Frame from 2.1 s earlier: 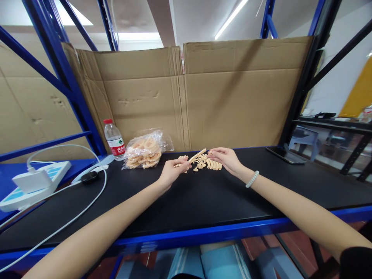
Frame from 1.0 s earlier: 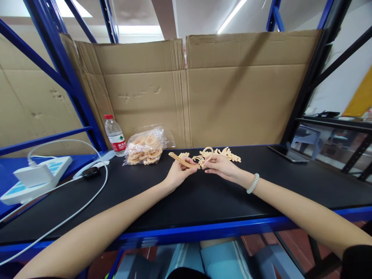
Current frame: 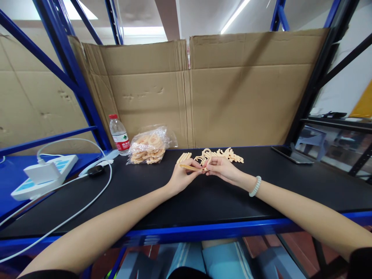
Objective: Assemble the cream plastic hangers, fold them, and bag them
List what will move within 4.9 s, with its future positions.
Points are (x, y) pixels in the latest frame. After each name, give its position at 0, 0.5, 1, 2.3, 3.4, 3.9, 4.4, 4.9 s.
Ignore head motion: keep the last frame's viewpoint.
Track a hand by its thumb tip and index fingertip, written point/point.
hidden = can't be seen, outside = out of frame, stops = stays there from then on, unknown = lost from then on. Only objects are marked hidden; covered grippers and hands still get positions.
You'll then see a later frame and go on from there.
cream plastic hanger arm: (191, 167) (190, 163) (189, 159) (181, 158) (182, 159) (182, 160) (184, 163) (184, 163)
cream plastic hanger hook: (207, 156) (208, 156) (207, 155) (195, 152) (197, 153) (197, 154) (198, 160) (198, 161)
cream plastic hanger arm: hidden hidden hidden (221, 155) (211, 148) (211, 144) (210, 153) (209, 155)
left hand: (204, 171)/(201, 170) (205, 171)/(201, 170) (205, 169)/(201, 168) (200, 164)/(197, 164) (202, 167)/(199, 165) (203, 168)/(199, 166) (205, 173)/(201, 169) (205, 173)/(201, 171)
right hand: (205, 167)/(205, 167) (204, 168)/(206, 167) (204, 167)/(206, 167) (215, 154)/(215, 155) (219, 144)/(218, 147) (210, 161)/(212, 155) (206, 167)/(204, 163) (205, 169)/(204, 164)

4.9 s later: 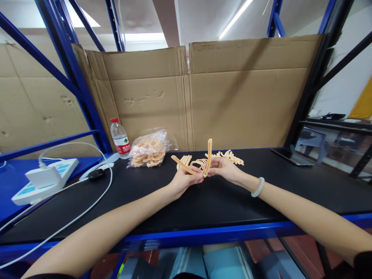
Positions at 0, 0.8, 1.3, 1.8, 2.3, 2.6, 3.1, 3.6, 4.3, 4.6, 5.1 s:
cream plastic hanger arm: (184, 166) (181, 163) (186, 162) (196, 186) (192, 187) stops
cream plastic hanger hook: (198, 164) (196, 156) (204, 155) (211, 174) (208, 175) stops
cream plastic hanger arm: (209, 157) (214, 156) (219, 168) (225, 185) stops
left hand: (205, 176)/(202, 173) (201, 168)/(197, 168) (191, 164)/(189, 162) (189, 189)/(188, 185) (184, 182)/(186, 178) (179, 177)/(180, 176) (159, 149)/(158, 151) (142, 147)/(142, 148) (156, 142)/(157, 139) (183, 165)/(186, 164) (190, 172)/(192, 169)
right hand: (206, 172)/(204, 167) (204, 169)/(207, 165) (228, 172)/(226, 167) (237, 187)/(235, 183) (236, 188)/(234, 183) (236, 188)/(234, 183) (236, 187)/(232, 183) (235, 188)/(231, 183) (234, 188)/(230, 180) (217, 167)/(218, 167) (203, 166)/(201, 165)

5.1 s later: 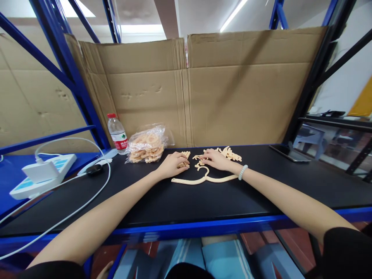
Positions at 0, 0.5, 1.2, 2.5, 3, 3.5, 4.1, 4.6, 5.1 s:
cream plastic hanger arm: (181, 161) (185, 158) (188, 154) (186, 166) (189, 172) (189, 173) (184, 166) (185, 166) (188, 169)
cream plastic hanger hook: (199, 157) (202, 158) (208, 152) (207, 156) (204, 155) (205, 157) (206, 155) (207, 151) (205, 154)
left hand: (188, 168)/(189, 165) (189, 161)/(191, 162) (190, 155)/(188, 156) (199, 170)/(194, 167) (200, 174)/(195, 171) (201, 174)/(195, 172) (202, 171)/(193, 170) (200, 169)/(193, 168) (201, 172)/(196, 170)
right hand: (201, 162)/(199, 162) (202, 162)/(201, 161) (213, 148)/(211, 148) (203, 167)/(203, 165) (203, 169)/(204, 167) (201, 170)/(203, 167) (201, 167)/(205, 166) (203, 163)/(203, 163) (202, 167)/(203, 166)

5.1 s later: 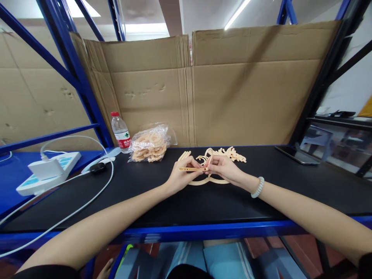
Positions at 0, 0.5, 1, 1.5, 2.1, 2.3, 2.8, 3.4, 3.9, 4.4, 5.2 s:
cream plastic hanger arm: (191, 169) (187, 160) (185, 156) (180, 155) (181, 155) (183, 157) (182, 157) (181, 158) (183, 160) (182, 160) (177, 152)
cream plastic hanger hook: (209, 154) (210, 153) (205, 152) (195, 149) (196, 150) (198, 151) (197, 152) (198, 154) (198, 160) (197, 161) (193, 146)
cream plastic hanger arm: hidden hidden hidden (212, 155) (212, 155) (212, 154) (214, 149) (209, 146) (214, 152) (213, 154) (217, 152)
left hand: (205, 172)/(199, 170) (206, 170)/(197, 166) (203, 168)/(195, 163) (200, 163)/(197, 160) (202, 165)/(198, 161) (204, 166)/(200, 163) (204, 167)/(199, 164) (205, 168)/(201, 167) (205, 173)/(202, 170) (206, 174)/(201, 171) (200, 160)/(193, 160)
right hand: (206, 168)/(207, 166) (205, 165)/(208, 165) (205, 163)/(206, 170) (209, 161)/(207, 160) (215, 164)/(212, 161) (212, 161)/(211, 162) (220, 143)/(218, 145) (208, 161)/(209, 156) (206, 170)/(205, 166) (205, 173)/(205, 167) (216, 158)/(215, 143)

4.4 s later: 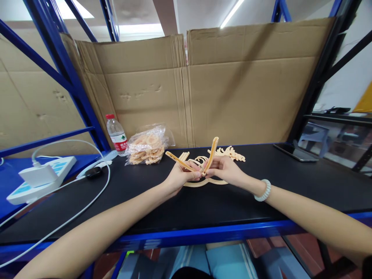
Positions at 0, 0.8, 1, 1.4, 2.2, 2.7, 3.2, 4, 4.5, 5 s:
cream plastic hanger hook: (208, 172) (208, 172) (208, 172) (208, 173) (208, 174) (206, 162) (207, 170) stops
cream plastic hanger arm: (222, 182) (222, 182) (222, 182) (222, 182) (228, 187) (223, 176) (225, 184) stops
cream plastic hanger arm: (180, 162) (174, 154) (180, 156) (194, 179) (195, 185) (193, 175) (194, 183) (190, 184) stops
cream plastic hanger hook: (196, 163) (191, 147) (198, 150) (210, 165) (208, 171) (206, 159) (207, 167) stops
cream plastic hanger arm: (212, 155) (215, 153) (217, 163) (224, 181) (225, 182) (222, 173) (224, 180) stops
left hand: (205, 175)/(200, 173) (198, 162)/(191, 162) (194, 159)/(188, 158) (188, 179)/(188, 175) (192, 192)/(190, 187) (190, 179)/(189, 177) (190, 187)/(190, 185) (172, 159)/(175, 159) (180, 163)/(181, 162) (178, 162)/(180, 163)
right hand: (204, 175)/(204, 169) (215, 159)/(213, 143) (223, 165)/(220, 159) (234, 181)/(233, 177) (231, 189)/(228, 181) (224, 178)/(226, 176) (228, 183)/(228, 179) (224, 156)/(225, 160) (219, 158)/(219, 161) (208, 160)/(212, 160)

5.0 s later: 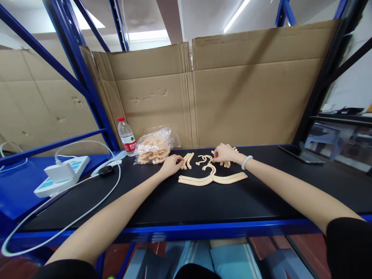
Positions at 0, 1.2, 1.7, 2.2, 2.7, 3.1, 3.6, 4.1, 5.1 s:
cream plastic hanger arm: (184, 160) (194, 154) (195, 157) (197, 159) (195, 159) (198, 162) (199, 162) (194, 157) (185, 160)
cream plastic hanger hook: (209, 157) (225, 147) (220, 150) (218, 152) (219, 151) (217, 152) (218, 153) (216, 151) (202, 152)
left hand: (183, 162)/(185, 163) (197, 160)/(194, 156) (204, 164)/(198, 159) (206, 167)/(200, 161) (206, 166)/(200, 162) (208, 169)/(205, 167) (208, 170)/(203, 165) (205, 162)/(198, 159) (207, 167)/(204, 165)
right hand: (212, 160)/(216, 160) (217, 158)/(218, 157) (216, 163)/(217, 164) (216, 167)/(217, 166) (217, 164)/(218, 165) (217, 166)/(218, 166) (215, 167)/(219, 167) (211, 167)/(213, 166) (220, 164)/(218, 164)

